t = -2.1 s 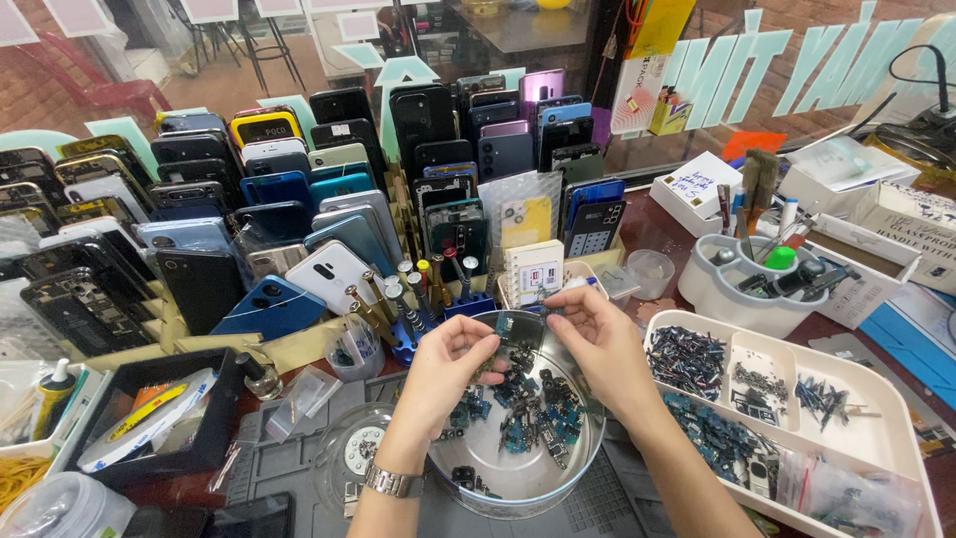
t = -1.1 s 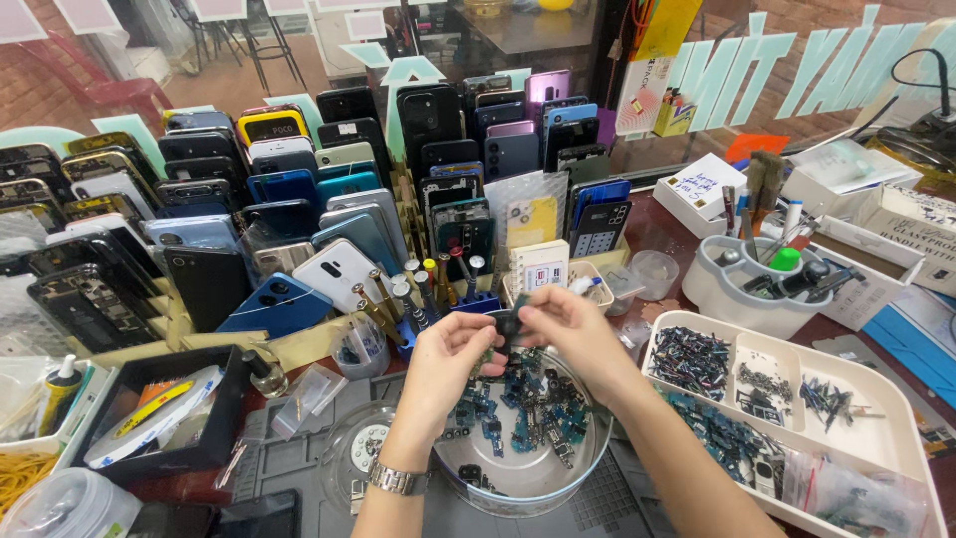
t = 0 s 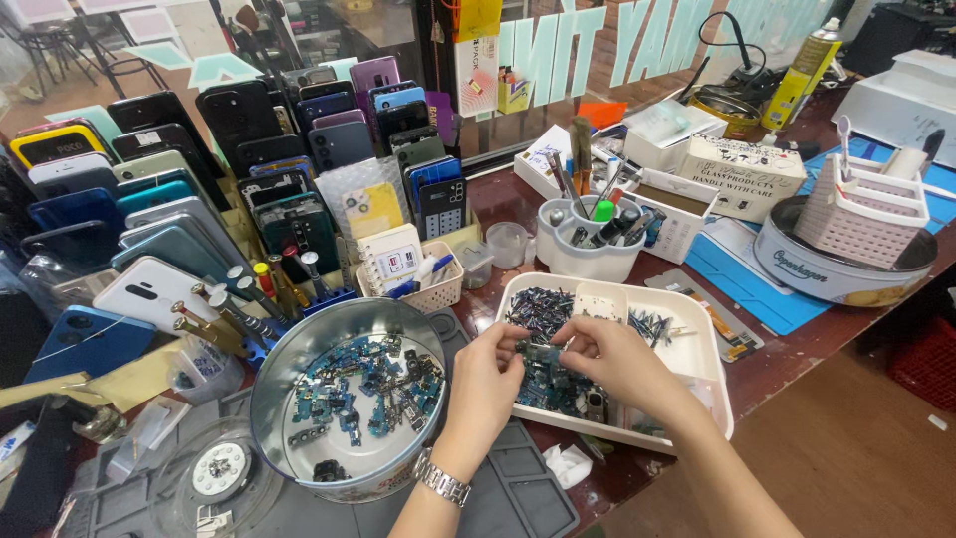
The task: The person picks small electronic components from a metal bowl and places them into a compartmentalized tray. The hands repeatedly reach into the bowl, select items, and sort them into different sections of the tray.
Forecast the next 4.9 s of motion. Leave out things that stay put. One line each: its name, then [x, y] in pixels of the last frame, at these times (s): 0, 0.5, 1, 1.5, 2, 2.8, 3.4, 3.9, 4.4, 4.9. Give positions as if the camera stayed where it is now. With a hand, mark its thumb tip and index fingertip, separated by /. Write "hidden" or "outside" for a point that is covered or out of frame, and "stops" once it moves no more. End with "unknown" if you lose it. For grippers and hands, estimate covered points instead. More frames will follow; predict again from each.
small dark circuit board with metal connector: hidden hidden hidden hidden hidden hidden hidden [349, 352] [334, 330] [349, 334]
left hand: [520, 354]/[524, 331] [504, 356]/[506, 337] [499, 343]/[504, 313] [488, 328]/[490, 293] [377, 314]/[389, 296] [333, 361]/[343, 352] [335, 358]/[340, 350] [349, 360]/[347, 361] [332, 336]/[336, 336] [333, 331]/[339, 334]
right hand: [564, 362]/[560, 346] [550, 377]/[550, 361] [523, 374]/[519, 345] [513, 381]/[500, 346] [457, 326]/[461, 317] [362, 369]/[354, 345] [387, 400]/[381, 386] [354, 329]/[361, 324] [383, 383]/[375, 377] [355, 330]/[361, 324]

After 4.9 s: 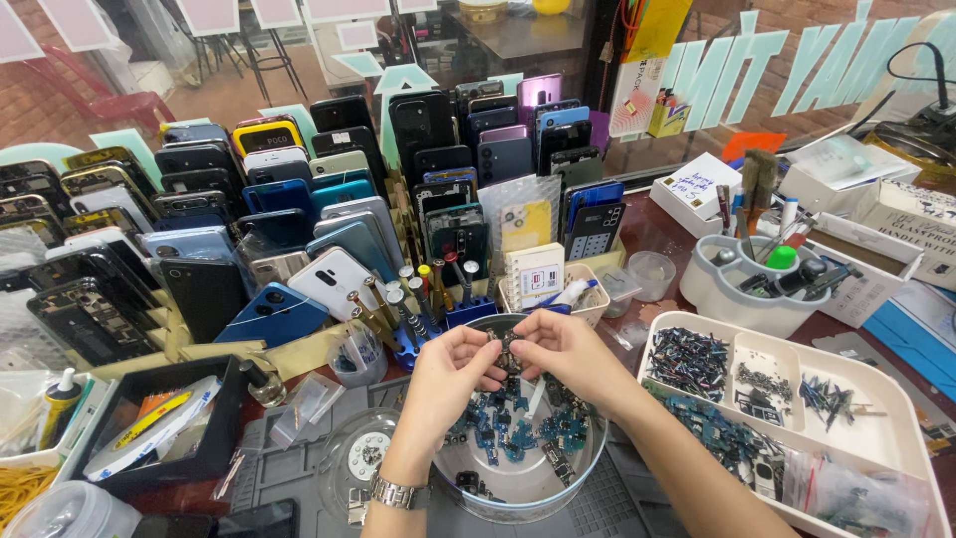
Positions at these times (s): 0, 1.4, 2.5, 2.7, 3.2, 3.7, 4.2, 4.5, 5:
small dark circuit board with metal connector: [508, 350] [738, 398] hidden hidden hidden hidden hidden hidden hidden
small black circuit board: hidden hidden hidden hidden hidden [503, 362] [503, 371] [536, 363] [668, 388]
left hand: [497, 345]/[498, 348] [734, 411]/[714, 392] [543, 354]/[539, 346] [488, 356]/[487, 352] [488, 369]/[487, 364] [497, 372]/[498, 369] [496, 359]/[500, 358] [522, 375]/[523, 339] [650, 396]/[644, 340]
right hand: [515, 347]/[516, 341] [745, 415]/[721, 388] [581, 368]/[581, 356] [540, 376]/[535, 364] [534, 374]/[521, 358] [511, 368]/[501, 355] [518, 389]/[500, 349] [539, 392]/[538, 341] [691, 402]/[687, 373]

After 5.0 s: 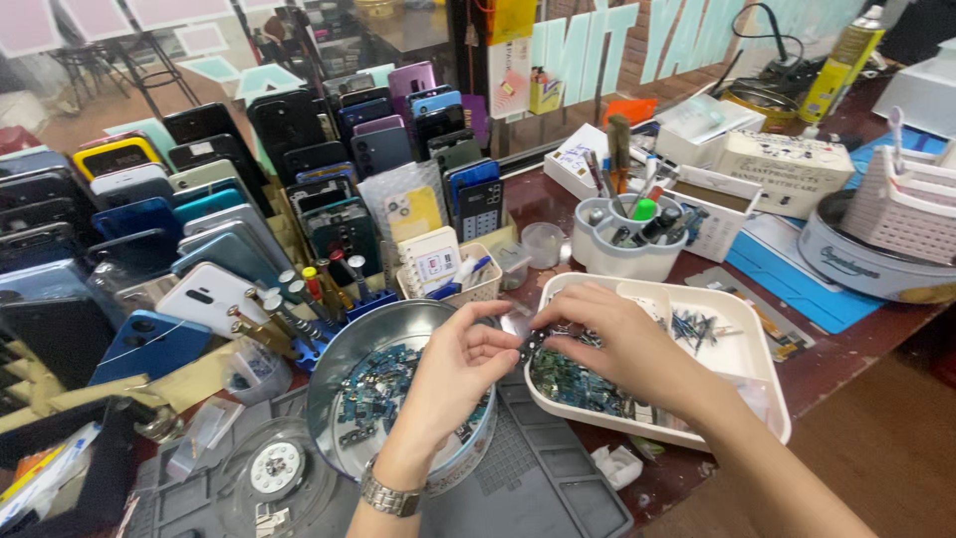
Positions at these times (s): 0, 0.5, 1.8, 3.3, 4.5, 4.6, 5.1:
small blue circuit board: hidden hidden hidden [379, 355] [370, 332] stops
left hand: [519, 354]/[513, 304] [611, 373]/[629, 358] [388, 363]/[394, 361] [361, 355]/[373, 338] [359, 333]/[364, 314] stops
right hand: [551, 352]/[544, 326] [657, 367]/[658, 350] [427, 362]/[425, 351] [411, 398]/[411, 364] [408, 383]/[410, 351] [403, 385]/[393, 343] [403, 371]/[386, 331]

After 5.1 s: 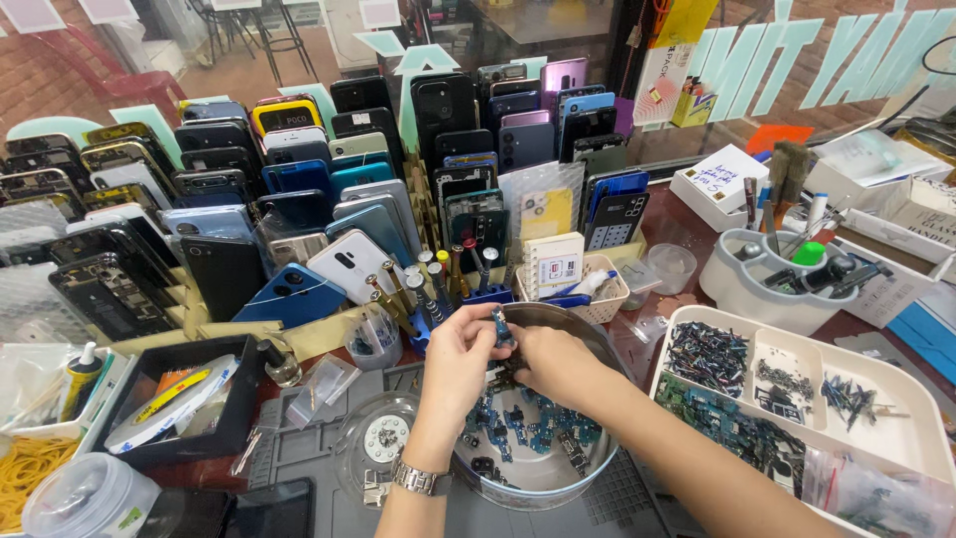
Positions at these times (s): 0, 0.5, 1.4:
right hand: [522, 375]/[510, 331] [537, 332]/[537, 329] [531, 402]/[527, 363]

